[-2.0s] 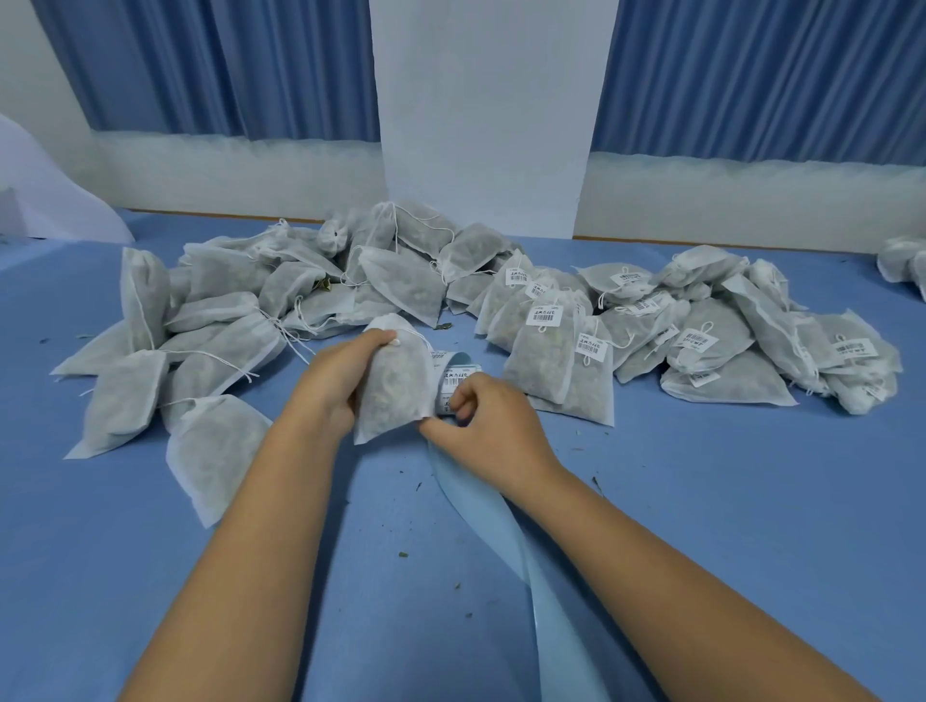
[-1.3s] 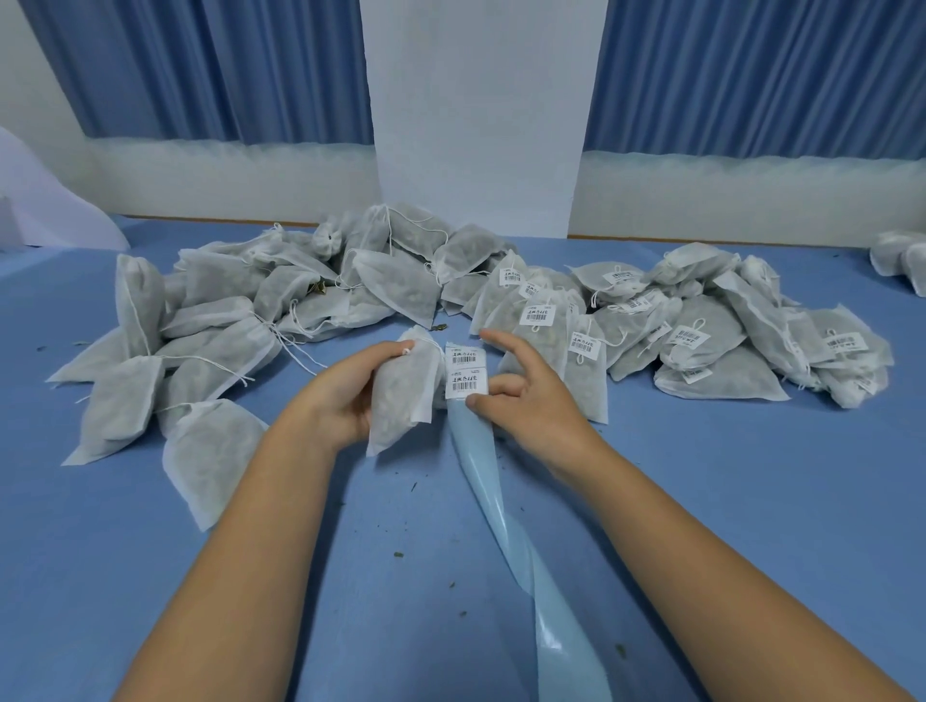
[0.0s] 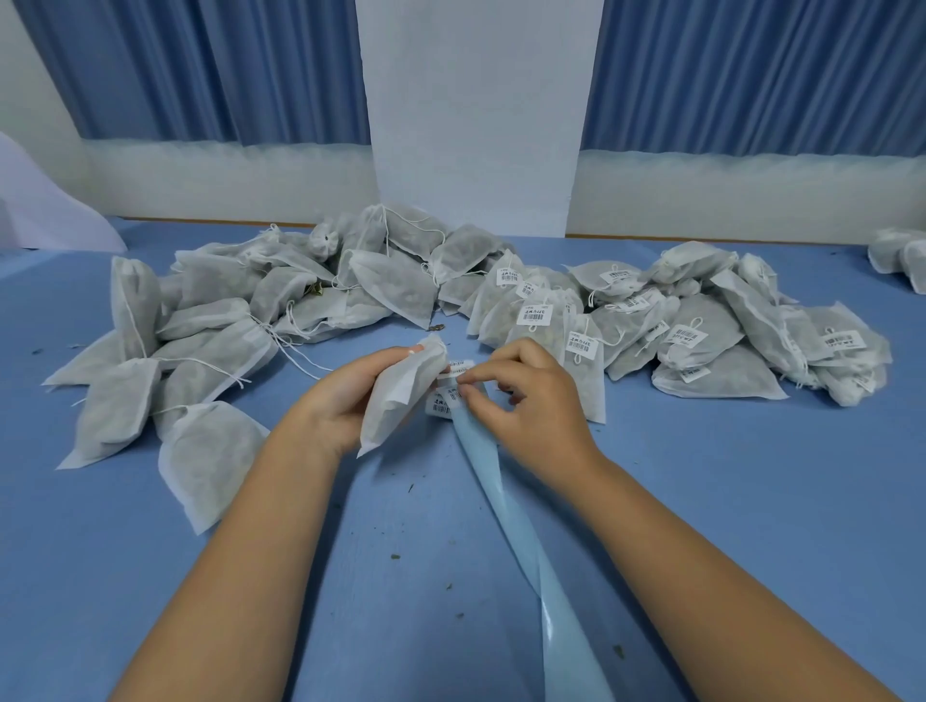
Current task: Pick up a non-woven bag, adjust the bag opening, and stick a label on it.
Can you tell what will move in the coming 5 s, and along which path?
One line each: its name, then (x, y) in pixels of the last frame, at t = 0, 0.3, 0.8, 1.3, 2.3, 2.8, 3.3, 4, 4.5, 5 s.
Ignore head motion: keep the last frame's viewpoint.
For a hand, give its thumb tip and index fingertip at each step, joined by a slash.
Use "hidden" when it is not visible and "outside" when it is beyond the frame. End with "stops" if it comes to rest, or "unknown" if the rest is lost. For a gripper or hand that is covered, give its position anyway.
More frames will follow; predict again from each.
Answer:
white non-woven drawstring bag: (401, 394) (423, 408) (456, 431) (461, 423) (532, 370) (522, 395) (524, 368) (553, 358) stops
white non-woven drawstring bag: (214, 368) (214, 368) (214, 368) (214, 368) (214, 368) (214, 368) (214, 368) (325, 399) (326, 411) (341, 413)
label roll with light blue backing strip: (447, 394) (467, 390) hidden hidden (457, 381) (450, 390) (453, 397) stops
white barcode label: (456, 386) (505, 324) (498, 322) (477, 373) (551, 327) hidden hidden (551, 340) stops
left hand: (426, 352)/(440, 358) (438, 362)/(444, 376) (478, 400)/(472, 407) (482, 390)/(486, 381) (467, 360)/(463, 366) (435, 355)/(433, 365) (329, 376)/(324, 362) (446, 358)/(466, 356) (441, 367)/(465, 342) (436, 350)/(436, 355)
right hand: (464, 386)/(459, 376) (513, 332)/(515, 314) (489, 349)/(498, 319) (482, 367)/(481, 363) (564, 341)/(567, 333) (519, 392)/(515, 375) (511, 383)/(500, 370) (457, 382)/(451, 351) (471, 348)/(452, 352) (501, 323)/(484, 324)

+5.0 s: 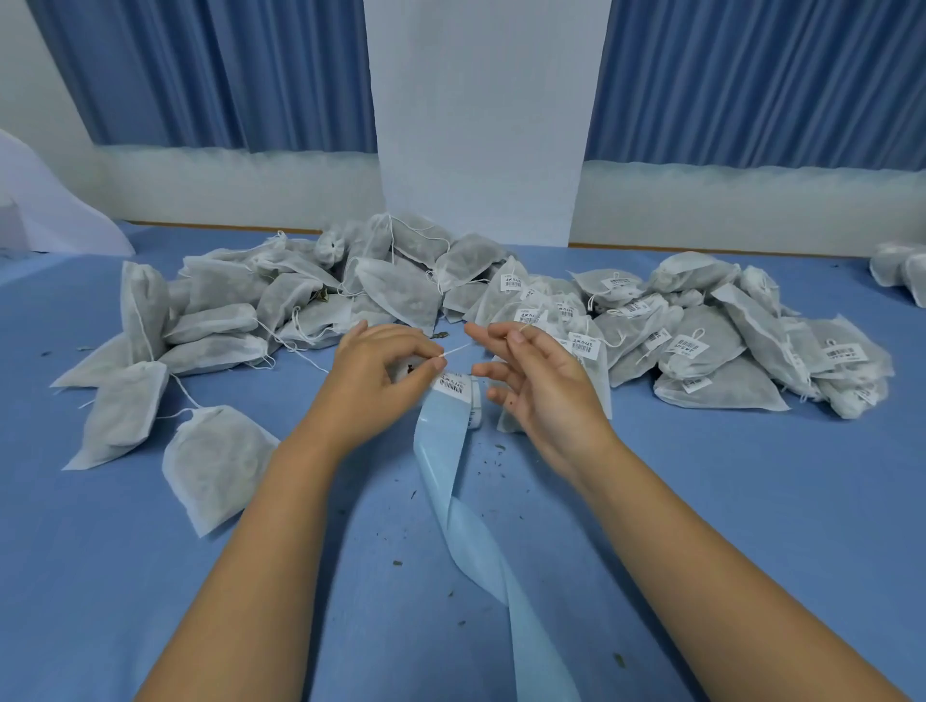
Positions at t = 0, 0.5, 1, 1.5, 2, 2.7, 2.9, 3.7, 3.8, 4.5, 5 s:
white non-woven drawstring bag: (347, 419) (362, 422) (377, 424) (383, 427) (381, 452) (404, 468) (403, 470) (396, 466) stops
left hand: (440, 358)/(440, 363) (414, 352)/(413, 355) (426, 352)/(423, 375) (416, 329)/(434, 328) (463, 390)/(465, 398) (454, 366)/(470, 380) (458, 373)/(469, 382) (463, 381)/(455, 393) (465, 383)/(459, 395) (453, 372)/(461, 382) (453, 378)/(465, 384)
right hand: (505, 332)/(488, 333) (519, 322)/(507, 326) (546, 319)/(534, 320) (475, 361)/(456, 372) (505, 332)/(483, 341) (464, 379)/(457, 375) (457, 387)/(447, 390) (476, 391)/(457, 379) (474, 391)/(459, 387) (470, 393)/(466, 382) (465, 388)/(461, 383)

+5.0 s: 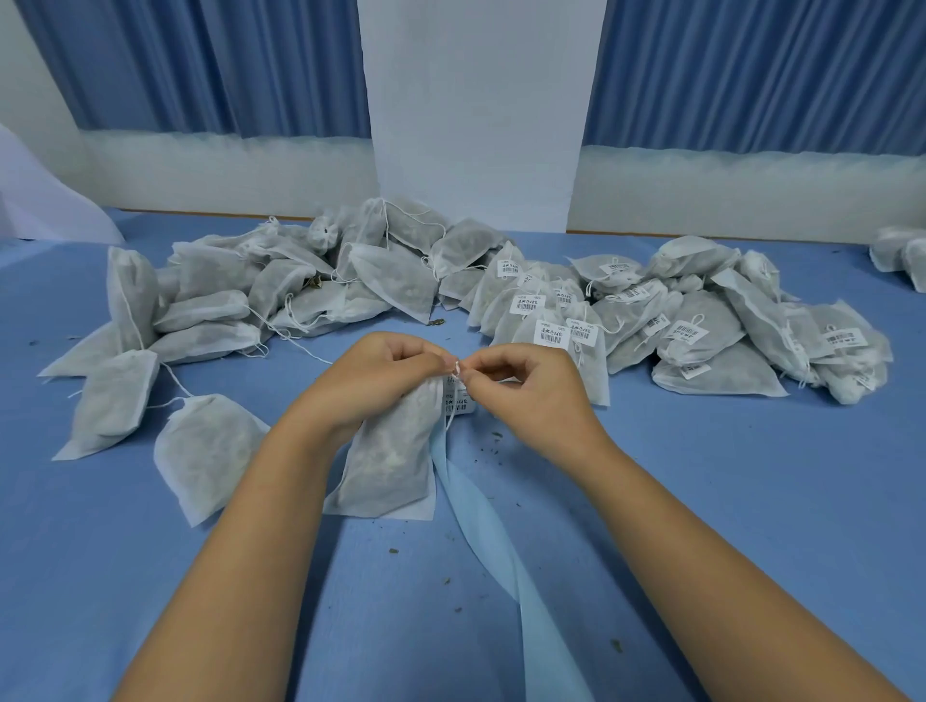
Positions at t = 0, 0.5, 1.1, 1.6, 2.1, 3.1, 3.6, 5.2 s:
white non-woven drawstring bag: (391, 453) (386, 459) (388, 459) (392, 452) (419, 402) (375, 374) (367, 393) hidden
label roll with light blue backing strip: (459, 395) (459, 395) (459, 395) (459, 395) (459, 395) (459, 395) (439, 385) (452, 409)
white barcode label: (431, 380) (431, 380) (431, 380) (431, 380) (431, 380) (431, 380) (448, 389) (473, 392)
left hand: (449, 365)/(461, 370) (471, 390)/(463, 390) (464, 379)/(474, 395) (457, 383)/(450, 380) (427, 305)/(405, 336) (383, 320)/(381, 336) (389, 347)/(406, 367) unknown
right hand: (461, 375)/(456, 369) (463, 359)/(461, 362) (503, 344)/(500, 351) (514, 315)/(505, 323) (432, 365)/(431, 370) (427, 408)/(464, 408) (461, 407)/(456, 373) (466, 397)/(462, 372)

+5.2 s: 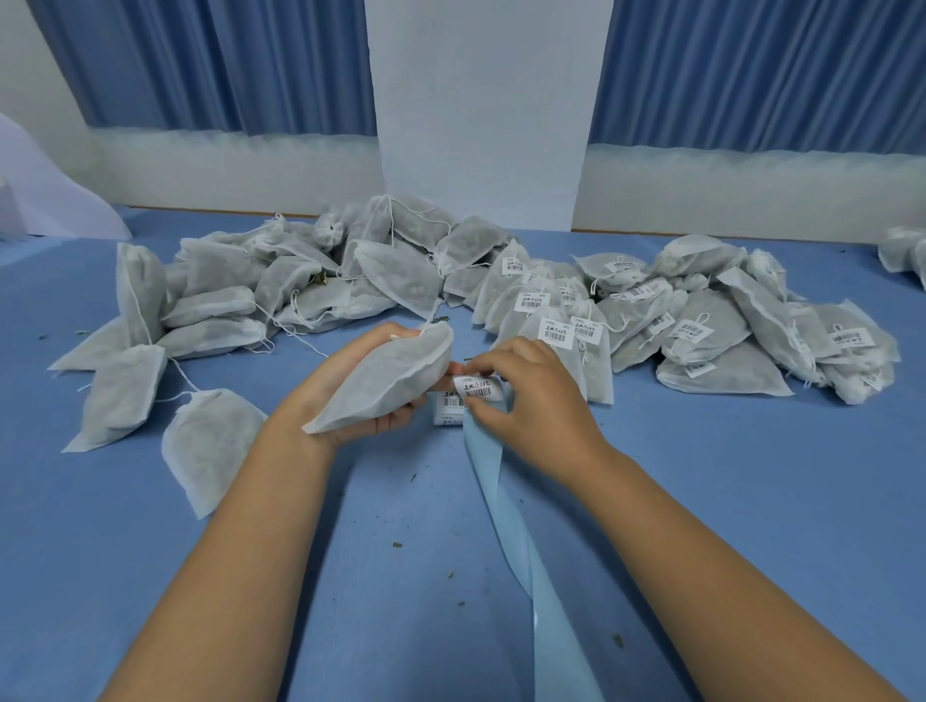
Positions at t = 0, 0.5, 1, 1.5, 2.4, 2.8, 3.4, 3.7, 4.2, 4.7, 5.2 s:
white non-woven drawstring bag: hidden hidden (394, 394) (446, 442) (441, 444) (441, 441) (452, 424) (472, 404) (532, 360) (542, 337) (537, 319)
label roll with light blue backing strip: (457, 402) (458, 404) (462, 394) hidden hidden hidden hidden hidden (470, 378) (469, 378) (463, 384)
white barcode label: (477, 388) (483, 395) (492, 352) (488, 366) (482, 390) (466, 389) (471, 371) (470, 341) (536, 314) (543, 310) (545, 296)
right hand: (470, 393)/(466, 369) (468, 400)/(470, 384) (491, 361)/(497, 355) (478, 354)/(511, 296) (482, 381)/(485, 376) (462, 390)/(474, 353) (461, 376)/(466, 380) (473, 365)/(500, 341) (536, 355)/(542, 343) (540, 359)/(548, 330) (510, 340)/(519, 316)

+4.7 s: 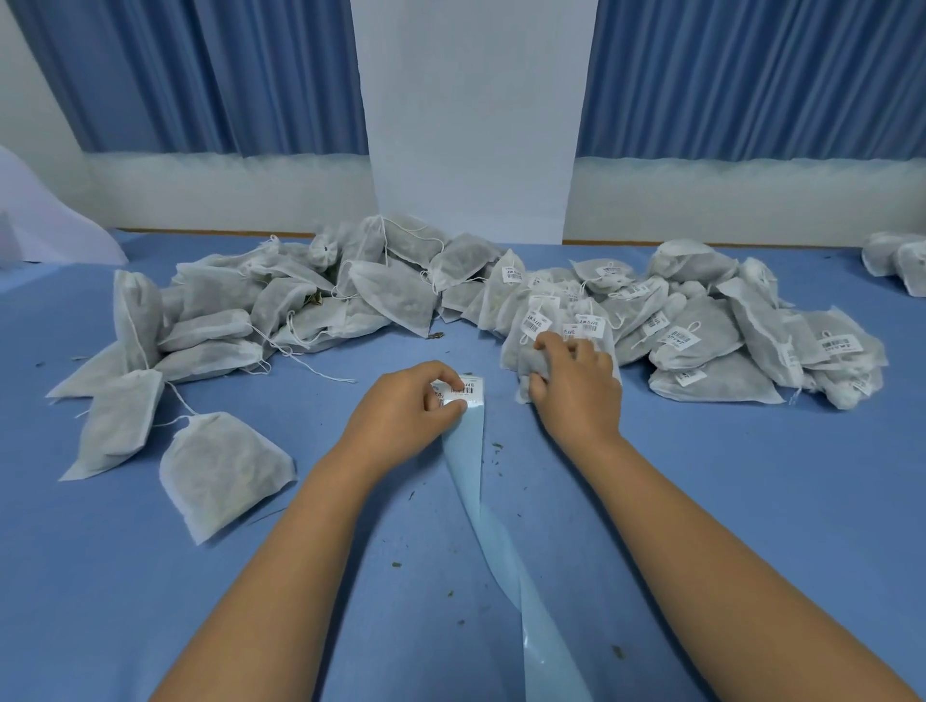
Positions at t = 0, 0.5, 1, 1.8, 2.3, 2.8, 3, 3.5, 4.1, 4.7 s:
white non-woven drawstring bag: (535, 352) (530, 335) (542, 330) stops
white non-woven drawstring bag: (394, 295) (394, 295) (373, 286) (339, 315) (409, 384) (437, 385) (440, 386) (425, 383) (404, 442) (405, 470)
label roll with light blue backing strip: (464, 394) (458, 400) (459, 412) stops
white barcode label: (535, 324) (537, 311) stops
left hand: (458, 403)/(459, 397) (441, 367)/(442, 375) (372, 361)/(378, 369) (350, 303)/(351, 296) (439, 356)/(431, 344) (471, 394)/(451, 353) (468, 391)/(449, 355) (448, 374)/(454, 381) (441, 346)/(465, 347) (455, 373)/(472, 394)
right hand: (534, 373)/(541, 344) (504, 355)/(511, 332) (390, 320)/(403, 299) (353, 342)/(357, 321) (458, 362)/(432, 323) (466, 397)/(459, 369) (462, 396)/(464, 379) (506, 367)/(516, 382) (455, 396)/(457, 399) (476, 375)/(483, 364)

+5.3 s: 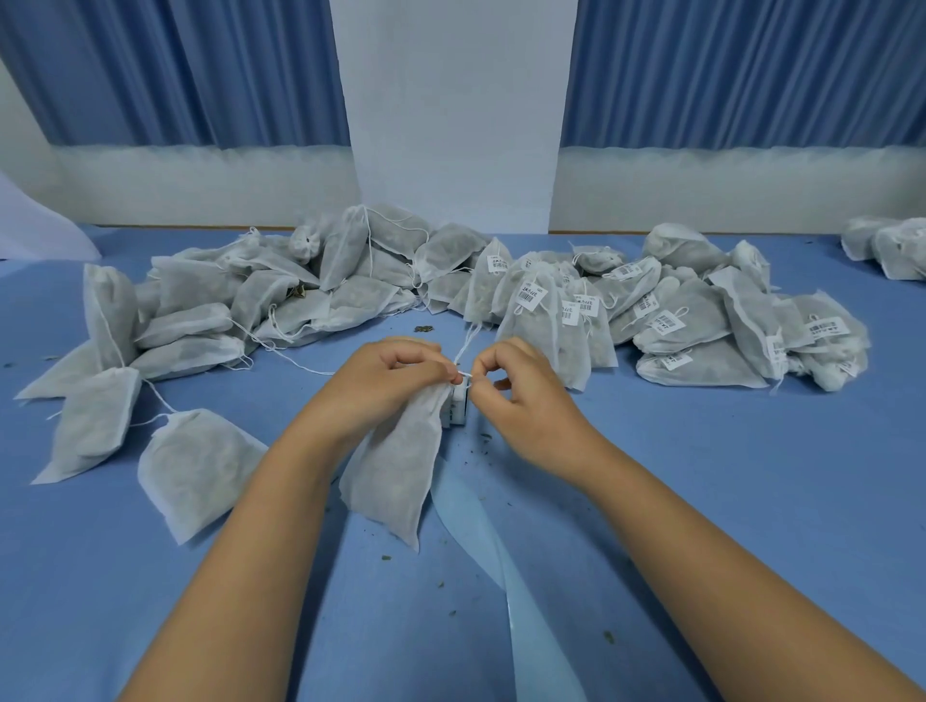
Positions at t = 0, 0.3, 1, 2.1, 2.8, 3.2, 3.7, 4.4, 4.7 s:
white non-woven drawstring bag: (395, 463) (394, 464) (391, 465) (397, 464) (394, 475) (418, 461) (429, 401) (381, 382) (357, 407)
label roll with light blue backing strip: (456, 404) (456, 404) (456, 404) (456, 404) (456, 404) (456, 404) (456, 404) (456, 404) (433, 391)
left hand: (455, 369)/(464, 373) (451, 372)/(458, 383) (445, 377)/(452, 385) (457, 374)/(472, 379) (470, 381)/(477, 396) (451, 377)/(459, 377) (412, 314)/(404, 326) (374, 345)/(376, 347) (370, 372)/(372, 381)
right hand: (467, 381)/(466, 386) (453, 388)/(476, 373) (464, 376)/(453, 392) (458, 380)/(456, 374) (497, 346)/(494, 355) (522, 320)/(512, 323) (432, 390)/(427, 387) (441, 397)/(464, 404) (415, 402)/(441, 435)

